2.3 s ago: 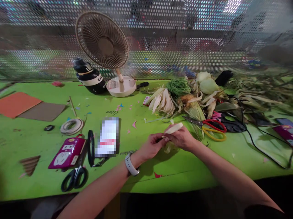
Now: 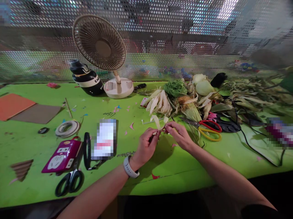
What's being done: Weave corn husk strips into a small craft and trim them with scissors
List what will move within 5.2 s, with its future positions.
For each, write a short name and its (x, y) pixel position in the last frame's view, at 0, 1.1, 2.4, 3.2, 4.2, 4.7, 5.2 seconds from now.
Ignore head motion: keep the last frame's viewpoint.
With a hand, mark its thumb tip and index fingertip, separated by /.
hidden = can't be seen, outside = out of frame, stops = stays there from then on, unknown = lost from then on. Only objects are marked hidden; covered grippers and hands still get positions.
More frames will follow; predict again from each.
woven corn husk strips: (162, 130) (162, 137) (164, 140) (166, 138) (162, 137) (161, 135) (161, 135)
left hand: (161, 134)/(163, 135) (165, 138)/(164, 143) (167, 143)/(167, 145) (167, 138)/(164, 142) (164, 137)/(163, 142) (163, 138)/(162, 142) (165, 140)/(162, 145)
right hand: (166, 128)/(164, 131) (161, 137)/(161, 137) (163, 138)/(165, 138) (174, 129)/(167, 124) (165, 137)/(169, 143) (160, 138)/(160, 132) (162, 136)/(160, 135)

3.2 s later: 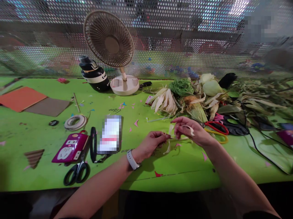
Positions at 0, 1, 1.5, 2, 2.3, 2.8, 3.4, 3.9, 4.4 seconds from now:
woven corn husk strips: (170, 136) (167, 135) (165, 133) (165, 133) (166, 137) (171, 144) (168, 145) (171, 150) (160, 127)
left hand: (171, 136)/(168, 141) (169, 136)/(167, 141) (167, 137)/(166, 141) (169, 139)/(166, 143) (170, 139)/(166, 144) (176, 147)/(167, 152) (171, 147)/(164, 150) (177, 149)/(175, 149) (165, 131)/(165, 130)
right hand: (180, 128)/(172, 122) (169, 135)/(173, 142) (164, 137)/(164, 130) (167, 135)/(164, 134) (166, 132)/(162, 133) (164, 127)/(164, 130) (163, 142)/(166, 142) (142, 132)/(147, 132) (167, 122)/(168, 127)

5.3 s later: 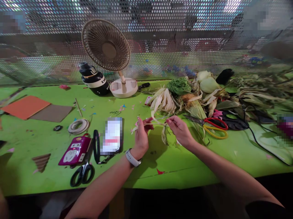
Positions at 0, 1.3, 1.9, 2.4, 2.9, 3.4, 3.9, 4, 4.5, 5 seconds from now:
woven corn husk strips: (162, 125) (160, 127) (167, 133) (171, 139) (164, 132) (162, 131) (163, 133) (163, 132) (166, 132) (167, 133)
left hand: (141, 119)/(153, 119) (157, 122)/(157, 120) (171, 133)/(170, 138) (172, 138)/(173, 142) (165, 128)/(159, 137) (162, 127)/(157, 135) (165, 129)/(161, 137) (163, 128)/(160, 136) (169, 134)/(169, 136) (171, 136)/(170, 138)
right hand: (167, 120)/(167, 124) (164, 125)/(168, 131) (162, 127)/(165, 134) (164, 122)/(162, 127) (167, 130)/(170, 137) (176, 125)/(179, 131) (166, 129)/(170, 135) (166, 127)/(171, 134) (167, 124)/(168, 133) (166, 124)/(165, 128)

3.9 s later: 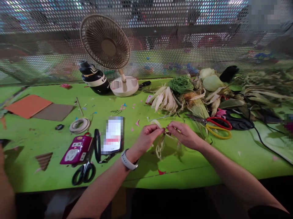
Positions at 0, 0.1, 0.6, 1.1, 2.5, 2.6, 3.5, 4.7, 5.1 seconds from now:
woven corn husk strips: (164, 133) (164, 132) (167, 131) (169, 133) (163, 132) (164, 132) (166, 127) (170, 129) (169, 129)
left hand: (166, 129)/(162, 137) (164, 127)/(161, 136) (171, 134)/(171, 136) (173, 136)/(172, 137) (171, 139)/(165, 139) (171, 140)/(166, 138) (167, 129)/(166, 129) (170, 134)/(169, 134) (167, 130)/(166, 132)
right hand: (167, 128)/(171, 135) (168, 127)/(173, 134) (168, 123)/(169, 132) (167, 123)/(166, 128) (165, 134)/(166, 135) (166, 132)/(167, 134) (168, 124)/(169, 126) (169, 122)/(172, 126) (169, 122)/(171, 126)

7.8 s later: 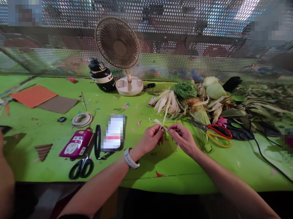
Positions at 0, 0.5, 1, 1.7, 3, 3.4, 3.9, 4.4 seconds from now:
left hand: (167, 129)/(164, 135) (165, 134)/(164, 139) (166, 135)/(164, 139) (167, 131)/(167, 145) (167, 128)/(165, 128) (164, 126)/(162, 128) stops
right hand: (169, 131)/(168, 132) (170, 132)/(167, 132) (170, 133)/(167, 134) (170, 128)/(169, 131) (170, 128)/(170, 133) (165, 134)/(165, 138) (166, 134)/(166, 136) (161, 144)/(162, 145)

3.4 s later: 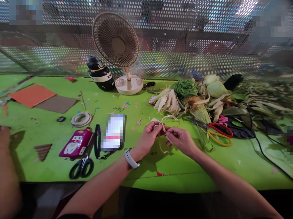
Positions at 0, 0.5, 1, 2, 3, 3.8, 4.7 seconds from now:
left hand: (165, 125)/(162, 127) (165, 127)/(161, 124) (164, 125)/(161, 126) (168, 129)/(167, 131) (166, 128)/(163, 125) (165, 128)/(163, 125) (171, 133)/(169, 135)
right hand: (165, 134)/(165, 137) (166, 133)/(166, 136) (161, 144)/(162, 145) (169, 130)/(167, 131) (169, 130)/(170, 132) (167, 131)/(169, 135) (170, 127)/(171, 131)

